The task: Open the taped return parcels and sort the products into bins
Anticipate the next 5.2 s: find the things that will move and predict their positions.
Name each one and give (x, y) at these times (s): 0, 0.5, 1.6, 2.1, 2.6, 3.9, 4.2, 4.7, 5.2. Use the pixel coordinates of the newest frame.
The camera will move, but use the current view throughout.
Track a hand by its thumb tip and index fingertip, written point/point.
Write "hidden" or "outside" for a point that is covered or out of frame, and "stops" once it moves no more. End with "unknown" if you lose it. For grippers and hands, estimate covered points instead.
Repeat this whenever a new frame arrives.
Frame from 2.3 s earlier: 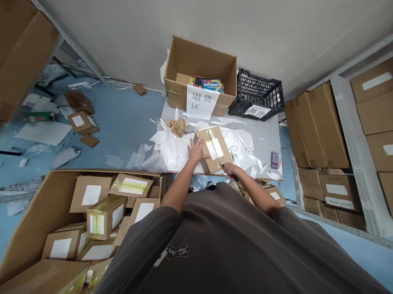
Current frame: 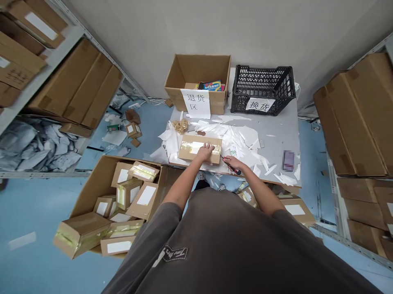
taped brown cardboard parcel: (200, 149) (199, 149) (199, 150) (206, 151) (211, 152) (206, 151) stops
red and black utility knife: (232, 166) (228, 158) (232, 155) (225, 135) hidden (234, 164) (235, 165) (235, 168) (236, 173)
left hand: (213, 166)/(214, 147) (214, 153)/(211, 138) (212, 152)/(210, 142) (202, 154)/(191, 148) (204, 164)/(211, 161) (216, 171)/(219, 153) stops
right hand: (221, 159)/(224, 162) (226, 157)/(227, 161) (226, 155)/(230, 156) (219, 138)/(226, 139) unknown

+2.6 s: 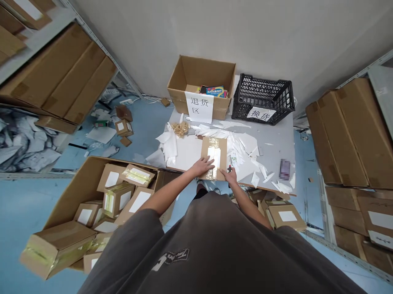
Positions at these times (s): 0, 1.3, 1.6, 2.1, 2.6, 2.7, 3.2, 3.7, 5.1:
red and black utility knife: hidden (237, 172) (238, 172) (239, 176) (238, 180) (234, 179) (240, 185) (234, 175) (241, 170)
left hand: (206, 170)/(213, 168) (218, 178)/(221, 159) (218, 177)/(220, 159) (217, 179)/(220, 161) (216, 179)/(220, 162) (216, 179)/(219, 161) (218, 172)/(219, 156) (218, 161)/(220, 148) (215, 164)/(218, 150)

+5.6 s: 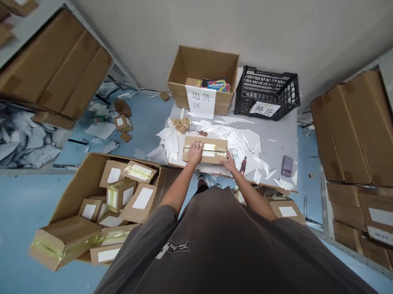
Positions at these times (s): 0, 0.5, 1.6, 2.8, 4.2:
taped brown cardboard parcel: (205, 150) (199, 149) (191, 152) (190, 154) (191, 148)
green and pink product box: hidden hidden (198, 155) (191, 161) (193, 154)
left hand: (202, 154)/(204, 144) (187, 150)/(186, 150) (185, 163)/(181, 168) (184, 174)/(186, 174) (185, 171)/(187, 170)
right hand: (219, 160)/(222, 151) (209, 137)/(216, 129) (208, 162)/(208, 155) (193, 155)/(193, 147) (187, 150)/(202, 146)

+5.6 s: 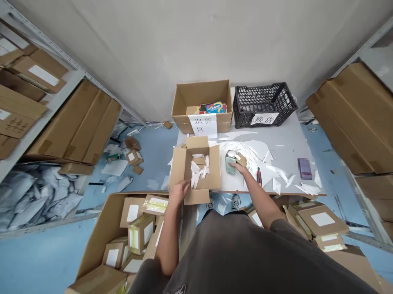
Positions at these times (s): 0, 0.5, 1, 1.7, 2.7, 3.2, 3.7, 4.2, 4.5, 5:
green and pink product box: (232, 163) (238, 169) (239, 167) (234, 167) (236, 166) (235, 167) (234, 165) (236, 163) hidden hidden
white tumbler with silver rim: hidden hidden hidden (236, 170) (237, 169) (237, 169) (235, 168) (243, 160) (248, 157) (254, 151)
left hand: (187, 185)/(189, 182) (233, 175)/(235, 168) (235, 174)/(237, 165) (233, 172)/(231, 169) (234, 168)/(231, 168) (233, 168)/(232, 168) (240, 176)/(233, 163) (244, 173)/(228, 159) (250, 169)/(241, 154) (260, 168)/(244, 148)

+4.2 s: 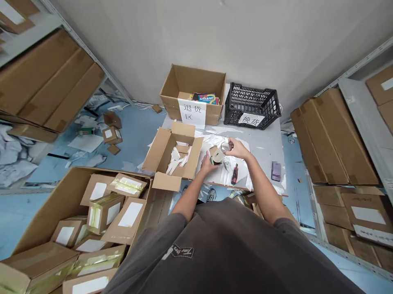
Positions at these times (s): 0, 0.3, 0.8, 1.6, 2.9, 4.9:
white tumbler with silver rim: (222, 152) (226, 149) (232, 143) (234, 144) (231, 145) (218, 158)
left hand: (221, 166)/(209, 151) (226, 161)/(220, 146) (235, 160)/(224, 140) (239, 164)/(228, 134) (236, 164)/(224, 136) (217, 166)/(215, 151)
right hand: (225, 152)/(228, 145) (231, 142)/(231, 136) (231, 154)/(234, 135) (231, 155)/(238, 132) (227, 156)/(237, 134) (215, 162)/(218, 150)

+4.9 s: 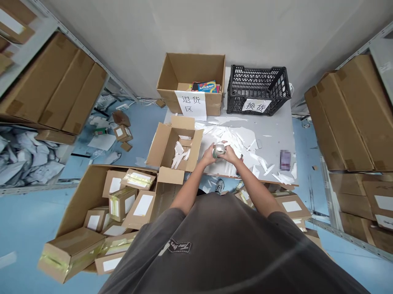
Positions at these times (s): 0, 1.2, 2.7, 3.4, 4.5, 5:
green and pink product box: (216, 153) (219, 155) (217, 158) (218, 160) (236, 122) (245, 71)
left hand: (219, 159)/(216, 143) (218, 160)/(221, 151) (219, 163)/(215, 152) (219, 165)/(216, 153) (236, 131)/(230, 120) (245, 81)/(239, 70)
right hand: (217, 155)/(219, 142) (217, 161)/(218, 149) (218, 157)/(217, 154) (216, 166)/(217, 158) (239, 125)/(240, 121) (247, 78)/(248, 75)

